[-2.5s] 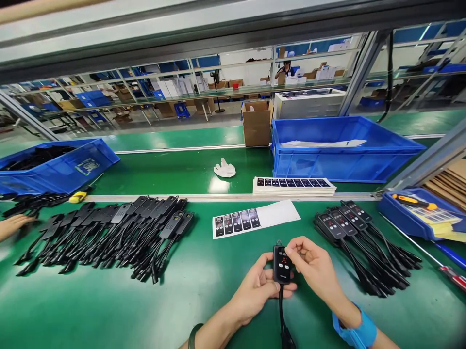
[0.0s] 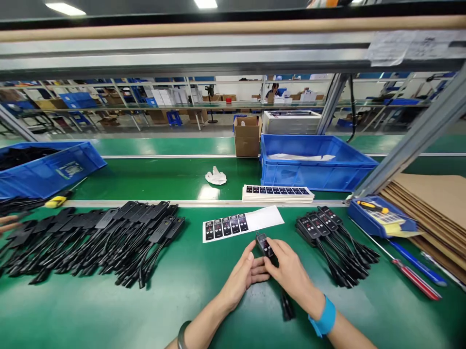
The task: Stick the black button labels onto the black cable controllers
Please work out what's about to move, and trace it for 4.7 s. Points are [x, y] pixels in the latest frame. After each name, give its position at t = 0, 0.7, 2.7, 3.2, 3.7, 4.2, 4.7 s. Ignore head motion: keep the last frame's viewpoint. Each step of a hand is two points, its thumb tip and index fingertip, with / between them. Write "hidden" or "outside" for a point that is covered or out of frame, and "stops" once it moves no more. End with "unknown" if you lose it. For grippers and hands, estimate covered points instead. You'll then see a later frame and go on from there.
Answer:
black cable controller: [267, 249] [298, 235] hidden hidden hidden hidden hidden
black cable controller: hidden hidden hidden hidden [247, 258] [262, 261] [263, 262]
black button label: [267, 249] [298, 235] hidden hidden hidden hidden hidden
black button label: [242, 223] [242, 223] hidden hidden [268, 250] [262, 258] [262, 260]
right hand: [270, 255]/[263, 238] [301, 237]/[304, 218] unknown

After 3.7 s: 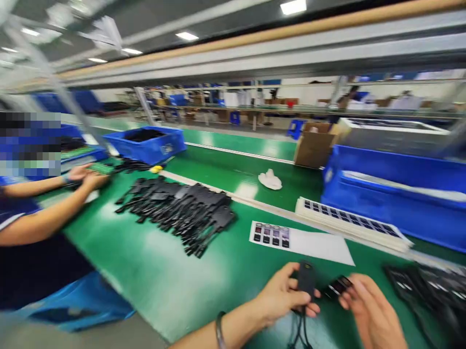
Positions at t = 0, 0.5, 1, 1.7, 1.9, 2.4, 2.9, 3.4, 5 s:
black cable controller: [306, 283] [325, 296] [326, 298] [327, 299] [325, 300] [316, 293] [315, 296] [312, 283] hidden
black button label: [337, 288] [336, 294] [334, 296] [335, 299] [332, 299] [321, 292] [320, 293] [319, 284] hidden
left hand: [320, 301]/[310, 275] [332, 325]/[327, 291] [334, 323]/[329, 292] [336, 322]/[328, 296] [335, 325]/[326, 297] [313, 296]/[318, 286] [323, 291]/[318, 291] [314, 280]/[312, 274] [266, 254]/[268, 242]
right hand: [358, 286]/[350, 288] [336, 283]/[337, 291] [332, 284]/[334, 292] [331, 285]/[335, 290] [329, 284]/[336, 275] [312, 311]/[313, 267] [320, 292]/[312, 266] [317, 295]/[317, 265] [294, 232]/[291, 232]

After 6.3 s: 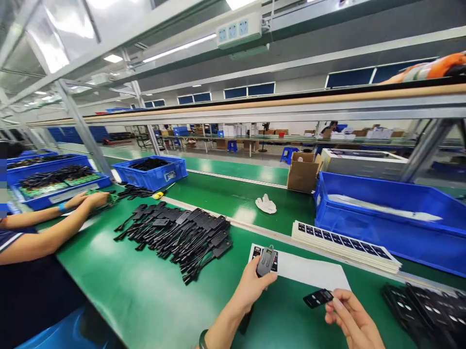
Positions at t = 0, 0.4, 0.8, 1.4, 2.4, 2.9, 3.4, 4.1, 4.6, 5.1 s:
black cable controller: [266, 262] [306, 308] [315, 318] [318, 317] [313, 317] [306, 312] [333, 289] hidden hidden hidden
black cable controller: [222, 248] [222, 248] [222, 248] [222, 248] [222, 248] [222, 248] [222, 248] [222, 248] [222, 248] [236, 244]
black button label: hidden [320, 308] [317, 317] [320, 317] [313, 318] [306, 311] [333, 289] hidden hidden hidden
black button label: [275, 261] [275, 261] [275, 261] [275, 261] [275, 261] [275, 261] [275, 261] [275, 261] [301, 271] [315, 303]
left hand: [272, 272]/[271, 264] [318, 332]/[312, 306] [325, 348]/[321, 315] [327, 339]/[323, 314] [314, 323]/[319, 314] [311, 307]/[309, 302] [303, 300]/[303, 287] [257, 283]/[261, 261] [241, 263]/[247, 253] [238, 252]/[236, 250]

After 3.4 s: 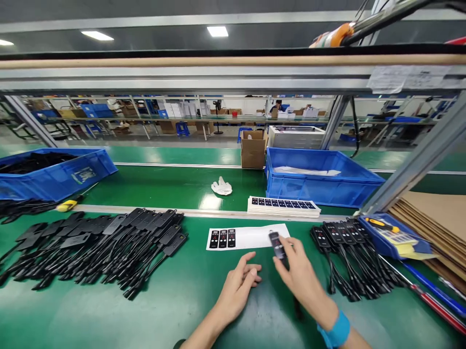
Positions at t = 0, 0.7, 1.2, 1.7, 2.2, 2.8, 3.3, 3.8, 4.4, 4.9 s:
black cable controller: [175, 243] [175, 243] [175, 243] [190, 238] [255, 267] [265, 276] [266, 277] [265, 277] [258, 275] [275, 248]
black button label: [232, 238] [232, 238] [253, 242] [265, 264] [268, 268] [266, 275] [267, 277] [266, 277] [258, 274] [275, 248]
left hand: [254, 267]/[256, 255] [216, 267]/[219, 245] [197, 255]/[203, 242] [192, 245]/[189, 244] [260, 282]/[258, 264] [270, 292]/[268, 271] [272, 288]/[269, 272] [272, 291]/[267, 275] [260, 270]/[259, 271] [254, 269]/[259, 259]
right hand: [280, 256]/[279, 238] [247, 234]/[242, 233] [261, 241]/[262, 241] [274, 260]/[275, 260] [273, 258]/[275, 262] [267, 261]/[270, 265] [267, 261]/[272, 266] [267, 264]/[272, 256] [262, 274]/[257, 256] [278, 258]/[273, 242]

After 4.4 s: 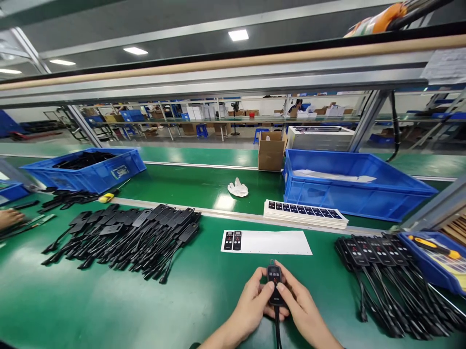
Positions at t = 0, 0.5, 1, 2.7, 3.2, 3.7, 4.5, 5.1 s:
black cable controller: [275, 285] [295, 259] [394, 247] hidden hidden hidden hidden hidden
black cable controller: hidden hidden hidden [222, 242] [275, 281] [284, 289] [284, 289] [276, 282]
black button label: [275, 284] [295, 258] [394, 247] hidden hidden hidden hidden hidden
black button label: [237, 240] [237, 240] [237, 240] [282, 273] [288, 281] [284, 288] [284, 290] [275, 282]
left hand: [278, 280]/[277, 281] [271, 278]/[276, 267] [271, 291]/[278, 280] [225, 251]/[222, 238] [282, 298]/[277, 276] [289, 311]/[281, 282] [292, 306]/[283, 285] [274, 277]/[276, 276]
right hand: [279, 285]/[274, 263] [298, 269]/[293, 252] [407, 252]/[395, 243] [292, 269]/[292, 269] [293, 268]/[291, 272] [285, 273]/[285, 277] [285, 273]/[286, 266] [273, 295]/[272, 261]

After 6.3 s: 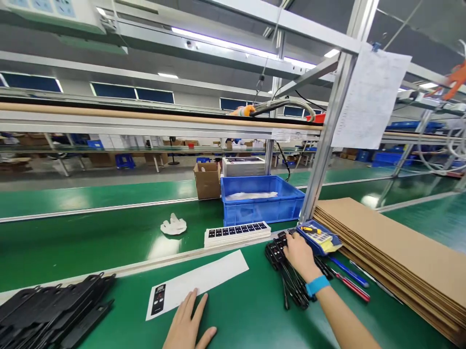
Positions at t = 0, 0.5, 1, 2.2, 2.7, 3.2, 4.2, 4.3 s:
black cable controller: [91, 322] [91, 322] [91, 322] [98, 331] [203, 311] [221, 326] stops
black button label: [158, 300] [158, 300] [158, 300] hidden [222, 309] [221, 324] stops
white label backing sheet: [199, 282] [199, 282] [211, 285] stops
left hand: [208, 324]/[207, 295] [220, 337]/[209, 296] [209, 317]/[208, 289] [93, 343]/[91, 330] [205, 317]/[206, 316] outside/[224, 320] [227, 340]/[228, 320] [225, 339]/[227, 318]
right hand: [289, 246]/[285, 240] [222, 271]/[215, 270] [167, 297]/[166, 293] unknown

